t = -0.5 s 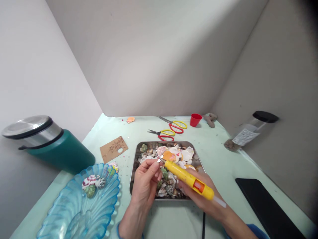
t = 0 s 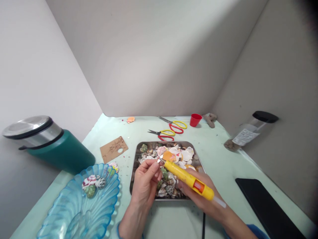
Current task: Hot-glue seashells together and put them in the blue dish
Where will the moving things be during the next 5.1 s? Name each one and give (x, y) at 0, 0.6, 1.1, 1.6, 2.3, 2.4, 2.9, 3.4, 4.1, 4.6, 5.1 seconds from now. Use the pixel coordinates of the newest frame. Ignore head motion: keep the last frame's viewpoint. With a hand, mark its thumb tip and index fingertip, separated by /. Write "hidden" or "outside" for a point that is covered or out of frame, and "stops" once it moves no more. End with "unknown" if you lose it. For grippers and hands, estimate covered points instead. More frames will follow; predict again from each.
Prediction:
yellow hot glue gun: (189, 179) (189, 178) (191, 174) (189, 178) (189, 180) (189, 180) (189, 181) (190, 177) (189, 181) (191, 177) (194, 174)
right hand: (180, 183)/(182, 187) (181, 181)/(182, 186) (181, 178)/(182, 182) (180, 181)/(183, 186) (180, 183)/(183, 188) (180, 183)/(183, 188) (180, 184)/(183, 189) (181, 180)/(183, 185) (180, 184)/(183, 189) (181, 180)/(183, 186) (183, 179)/(180, 179)

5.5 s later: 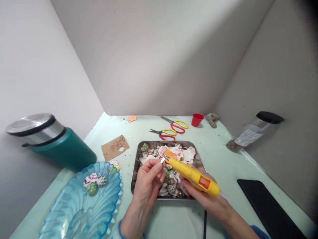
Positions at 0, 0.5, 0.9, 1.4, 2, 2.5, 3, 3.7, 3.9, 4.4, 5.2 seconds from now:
yellow hot glue gun: (194, 175) (194, 174) (192, 178) (193, 176) (213, 165) (213, 165) (211, 159) (209, 161) stops
small metal clip: (162, 160) (162, 160) (162, 159) (162, 159) (191, 174) (191, 174) (192, 168) stops
left hand: (162, 163)/(160, 167) (161, 162)/(160, 166) (161, 163)/(159, 167) (161, 162)/(159, 166) (189, 178)/(186, 180) (190, 177)/(186, 180) (159, 160)/(161, 168) (155, 166)/(158, 165) (149, 158)/(152, 155) (153, 166)/(155, 164) (163, 160)/(163, 158)
right hand: (182, 180)/(181, 183) (183, 180)/(182, 185) (181, 183)/(183, 190) (182, 182)/(182, 187) (192, 172)/(190, 164) (192, 174)/(191, 168) (194, 166)/(196, 161) (193, 167)/(194, 161) stops

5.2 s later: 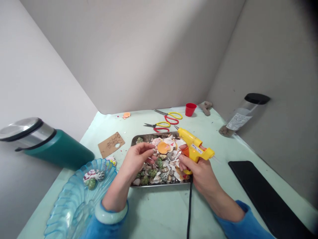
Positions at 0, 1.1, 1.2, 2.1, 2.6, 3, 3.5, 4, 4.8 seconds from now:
small pale speckled seashell: (155, 151) (175, 153) (177, 154) stops
left hand: (154, 150)/(154, 149) (175, 155)/(171, 153) (177, 155)/(174, 153) (176, 155)/(176, 156) (176, 154)/(179, 156) (174, 154)/(178, 148) (152, 155)/(156, 155) (157, 156)/(161, 154) (160, 151)/(160, 148)
right hand: (179, 153)/(181, 148) (179, 156)/(179, 155) (178, 157)/(183, 163) (179, 158)/(185, 164) (179, 159)/(184, 163) (178, 159)/(183, 162) (179, 157)/(178, 150) stops

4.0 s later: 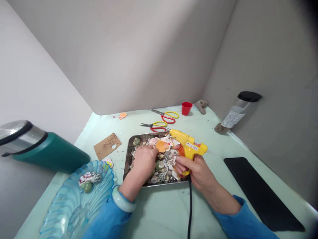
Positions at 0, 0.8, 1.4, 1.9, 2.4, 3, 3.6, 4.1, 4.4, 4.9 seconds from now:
small brown and white seashell: hidden (157, 153) (162, 155) (171, 158) (172, 158) (172, 159) (172, 157) (169, 155) stops
left hand: (155, 156)/(158, 154) (157, 151)/(157, 148) (161, 155)/(160, 152) (169, 160)/(168, 158) (169, 159)/(170, 160) (168, 159)/(169, 159) (172, 160)/(169, 160) (169, 157)/(166, 158) (168, 156)/(165, 158) (166, 154)/(164, 159)

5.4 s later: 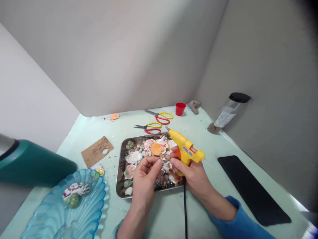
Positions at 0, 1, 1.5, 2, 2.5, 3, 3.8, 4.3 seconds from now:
left hand: (162, 159)/(160, 162) (163, 158)/(164, 169) (164, 160)/(164, 169) (166, 162)/(161, 156) (164, 161)/(161, 157) (165, 160)/(164, 157) (167, 164)/(165, 159) (168, 163)/(164, 160)

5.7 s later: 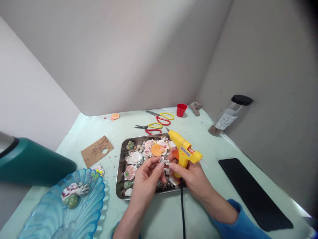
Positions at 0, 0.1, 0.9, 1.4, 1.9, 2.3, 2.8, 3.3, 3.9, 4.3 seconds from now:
right hand: (170, 163)/(171, 152) (170, 162)/(171, 152) (169, 163)/(170, 156) (170, 163)/(170, 157) (170, 163)/(169, 158) (169, 163)/(169, 157) (170, 162)/(169, 153) (171, 162)/(172, 151) (170, 161)/(171, 151) (168, 163)/(168, 156)

